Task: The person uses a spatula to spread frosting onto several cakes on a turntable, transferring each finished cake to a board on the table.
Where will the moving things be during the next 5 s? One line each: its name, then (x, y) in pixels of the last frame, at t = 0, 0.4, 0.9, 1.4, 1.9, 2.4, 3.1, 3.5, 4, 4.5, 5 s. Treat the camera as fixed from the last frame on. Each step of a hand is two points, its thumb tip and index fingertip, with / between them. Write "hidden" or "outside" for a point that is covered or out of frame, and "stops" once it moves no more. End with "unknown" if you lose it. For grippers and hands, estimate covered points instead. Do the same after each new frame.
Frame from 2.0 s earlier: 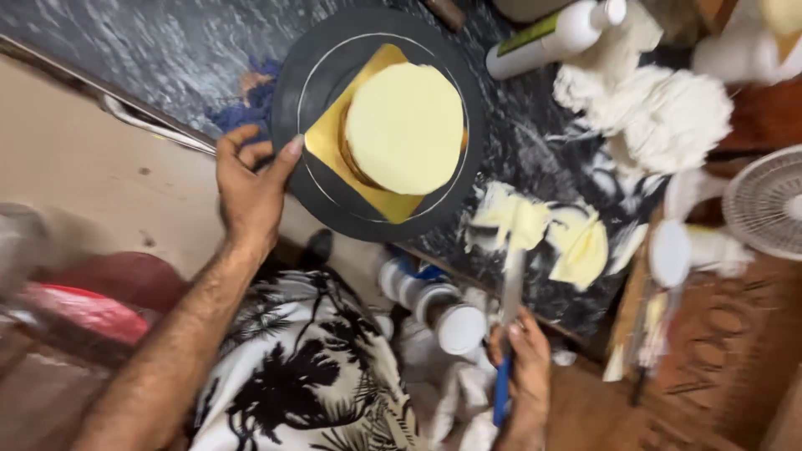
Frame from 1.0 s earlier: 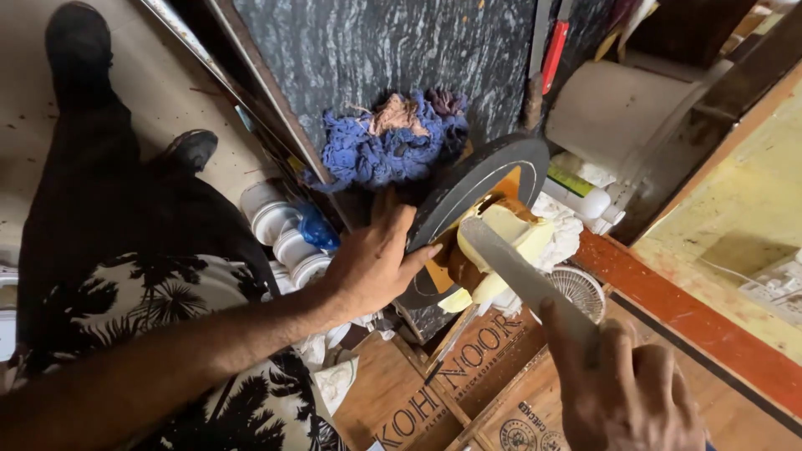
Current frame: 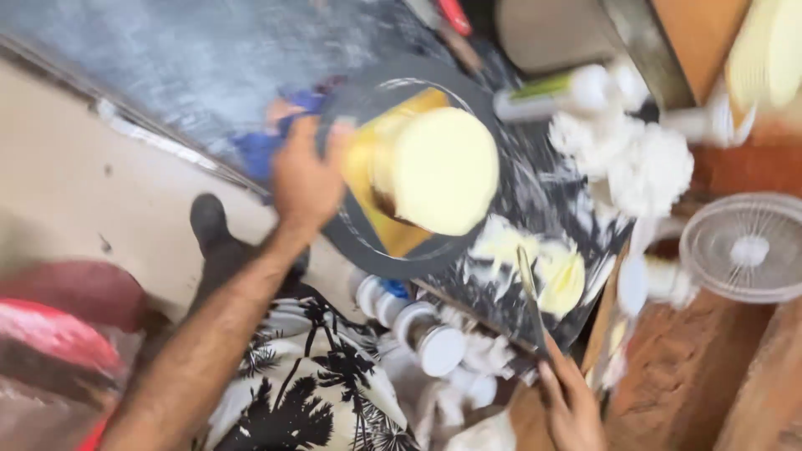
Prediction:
blue-handled metal spatula: (540, 332) (483, 294) (506, 297) (467, 324) (541, 174) (456, 130) (484, 236) (558, 326) (513, 299) (515, 304) (529, 344)
round dark cake turntable: (407, 169) (363, 135) (337, 120) (395, 150) (373, 142) (393, 123) (375, 133) (414, 169) (355, 129) (352, 124) (390, 152)
yellow frosted cake on gold board: (434, 170) (358, 124) (333, 107) (418, 145) (413, 144) (432, 129) (408, 137) (446, 172) (349, 117) (348, 106) (425, 155)
left hand: (342, 131)/(324, 123) (281, 129)/(285, 125) (224, 124)/(248, 126) (333, 214)/(327, 197) (346, 210)/(350, 215) (362, 202)/(359, 206) (346, 131)/(329, 134) (336, 153)/(320, 130) (287, 145)/(254, 125) (275, 148)/(268, 131) (301, 173)/(303, 160)
right hand: (541, 363)/(544, 332) (483, 310)/(489, 293) (496, 316)/(503, 293) (476, 332)/(473, 313) (591, 215)/(566, 166) (484, 128)/(441, 117) (536, 262)/(476, 230) (552, 344)/(560, 319) (500, 319)/(513, 301) (508, 315)/(514, 292) (534, 350)/(530, 325)

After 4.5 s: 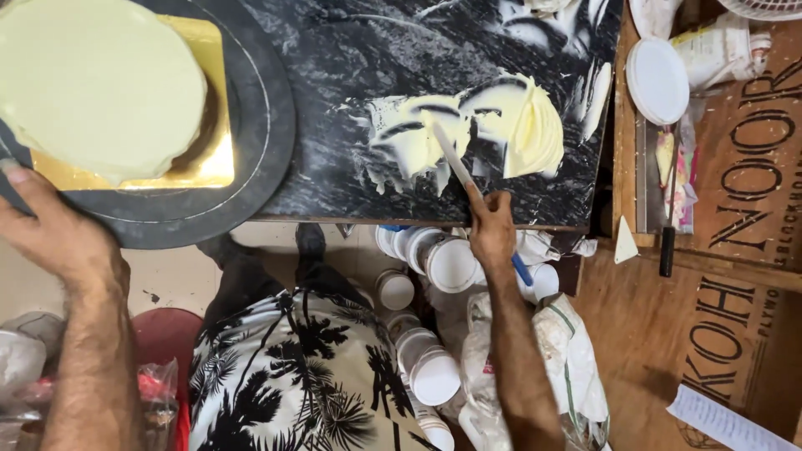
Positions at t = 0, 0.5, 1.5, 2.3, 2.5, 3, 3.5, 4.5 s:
blue-handled metal spatula: (476, 200) (469, 247) outside (74, 1) (144, 147) (569, 245) (460, 232) (477, 213)
round dark cake turntable: (125, 106) (152, 119) (168, 91) (110, 66) (77, 90) (243, 133) (223, 122) (236, 111)
yellow frosted cake on gold board: (100, 90) (191, 99) (186, 78) (116, 53) (84, 82) (282, 125) (210, 113) (232, 101)
left hand: (22, 183)/(28, 166) (57, 196)/(75, 178) (188, 196)/(190, 187) (124, 140)/(115, 129) (72, 114)/(58, 99) (155, 162)/(81, 133) (134, 181)/(89, 171) (131, 163)/(101, 151)
right hand: (476, 215)/(468, 188) (473, 253)/(468, 224) outside outside/(82, 11) (150, 161)/(141, 143) (563, 265)/(569, 235) (476, 240)/(491, 224) (473, 235)/(486, 200)

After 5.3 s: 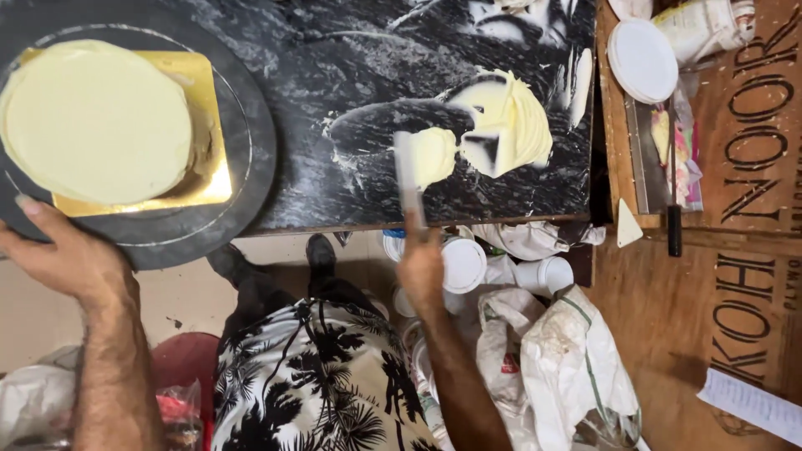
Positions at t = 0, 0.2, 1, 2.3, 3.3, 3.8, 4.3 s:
blue-handled metal spatula: (414, 215) (415, 216) (432, 204) (7, 30) (330, 208) (475, 192) (420, 223)
round dark cake turntable: (123, 132) (109, 133) (204, 122) (263, 59) (263, 88) (166, 138) (139, 146)
yellow frosted cake on gold board: (100, 123) (83, 122) (241, 102) (275, 46) (284, 80) (176, 133) (123, 137)
left hand: (32, 209)/(8, 210) (13, 212)/outside (73, 221)/(75, 209) (142, 162)/(140, 157) (51, 136)/(24, 118) (6, 217)/(4, 202) (99, 284)/(94, 285)
right hand: (415, 238)/(417, 211) (420, 240)/(420, 223) (437, 209)/(426, 168) outside/(20, 28) (368, 213)/(315, 206) (469, 213)/(476, 192) (421, 242)/(416, 211)

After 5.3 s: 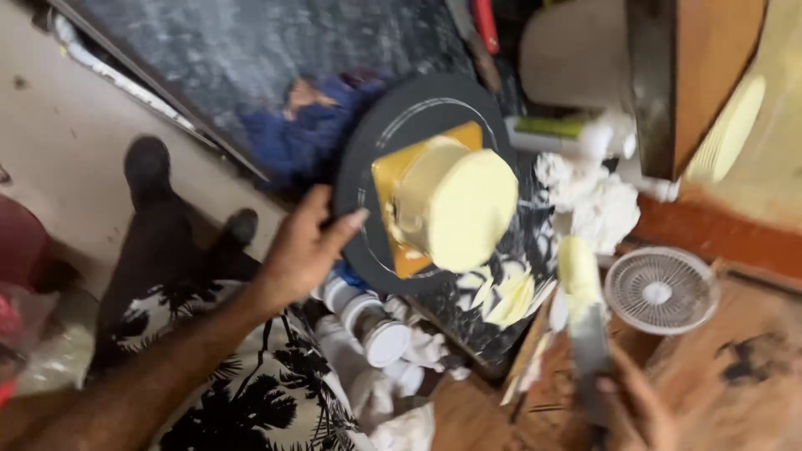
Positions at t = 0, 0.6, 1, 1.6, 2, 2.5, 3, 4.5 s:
blue-handled metal spatula: (591, 363) (546, 216) (548, 167) (562, 163) (547, 192) (538, 211) (528, 215) (540, 215)
round dark cake turntable: (429, 185) (461, 195) (470, 174) (471, 167) (466, 181) (468, 182) (471, 153) (458, 154)
yellow frosted cake on gold board: (456, 204) (489, 214) (493, 199) (496, 190) (494, 199) (497, 196) (494, 171) (493, 175)
left hand: (359, 215)/(355, 199) (393, 189)/(377, 175) (398, 213)/(378, 197) (395, 206)/(375, 173) (398, 221)/(374, 176) (392, 210)/(374, 185) (399, 150)/(379, 112) (391, 157)/(367, 121)
right hand: (595, 382)/(595, 344) (573, 242)/(526, 207) (593, 197)/(551, 171) (610, 196)/(560, 166) (580, 196)/(540, 170) (558, 220)/(533, 186) (551, 226)/(521, 195) (560, 230)/(518, 203)

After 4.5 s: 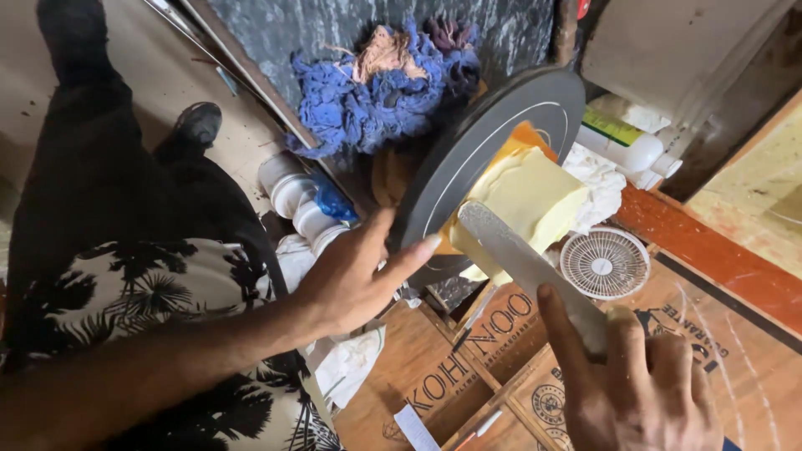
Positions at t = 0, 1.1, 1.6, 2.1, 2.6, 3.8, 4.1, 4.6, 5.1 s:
blue-handled metal spatula: (579, 313) (421, 294) (440, 310) (437, 309) (449, 308) (533, 279) (532, 259) (538, 242) (518, 233)
round dark cake turntable: (489, 175) (512, 265) (503, 207) (522, 207) (523, 209) (551, 284) (564, 286) stops
yellow frosted cake on gold board: (524, 210) (445, 130) (430, 69) (444, 87) (436, 98) (458, 110) (448, 83) outside outside
left hand: (431, 231)/(403, 165) (395, 243)/(375, 219) (412, 168)/(388, 134) (367, 248)/(365, 188) (379, 226)/(374, 173) (435, 244)/(411, 173) (409, 210)/(382, 156) outside outside
right hand: (596, 336)/(557, 291) (402, 306)/(430, 289) (442, 316)/(463, 282) (439, 315)/(460, 283) (438, 329)/(465, 294) (501, 293)/(555, 274) (505, 273)/(555, 243) (499, 247)/(538, 233) (482, 234)/(517, 228)

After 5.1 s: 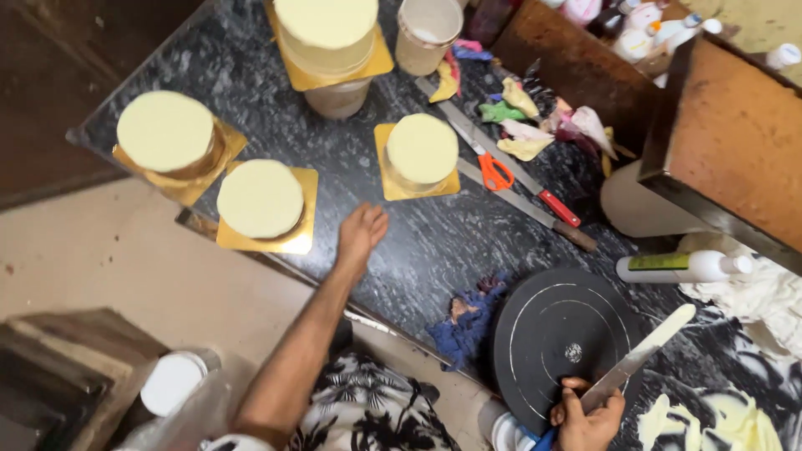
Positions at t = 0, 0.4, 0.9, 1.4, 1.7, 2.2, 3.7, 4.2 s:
blue-handled metal spatula: (605, 386) (598, 368) outside outside outside outside outside outside
round dark cake turntable: (568, 352) (568, 352) (568, 352) (568, 352) (568, 352) (568, 352) (533, 325) (507, 334)
yellow frosted cake on gold board: (262, 200) (244, 186) (386, 282) (558, 399) (602, 405) (638, 422) (605, 361) (559, 362)
left hand: (370, 211)/(375, 206) (202, 219)/(226, 227) (364, 274)/(372, 270) (427, 338)/(432, 321) (445, 367)/(437, 346) (465, 383)/(458, 344) (444, 356)/(428, 338) (401, 335)/(393, 330)
right hand: (568, 393)/(602, 381) (558, 384)/(588, 373) outside outside outside outside outside outside

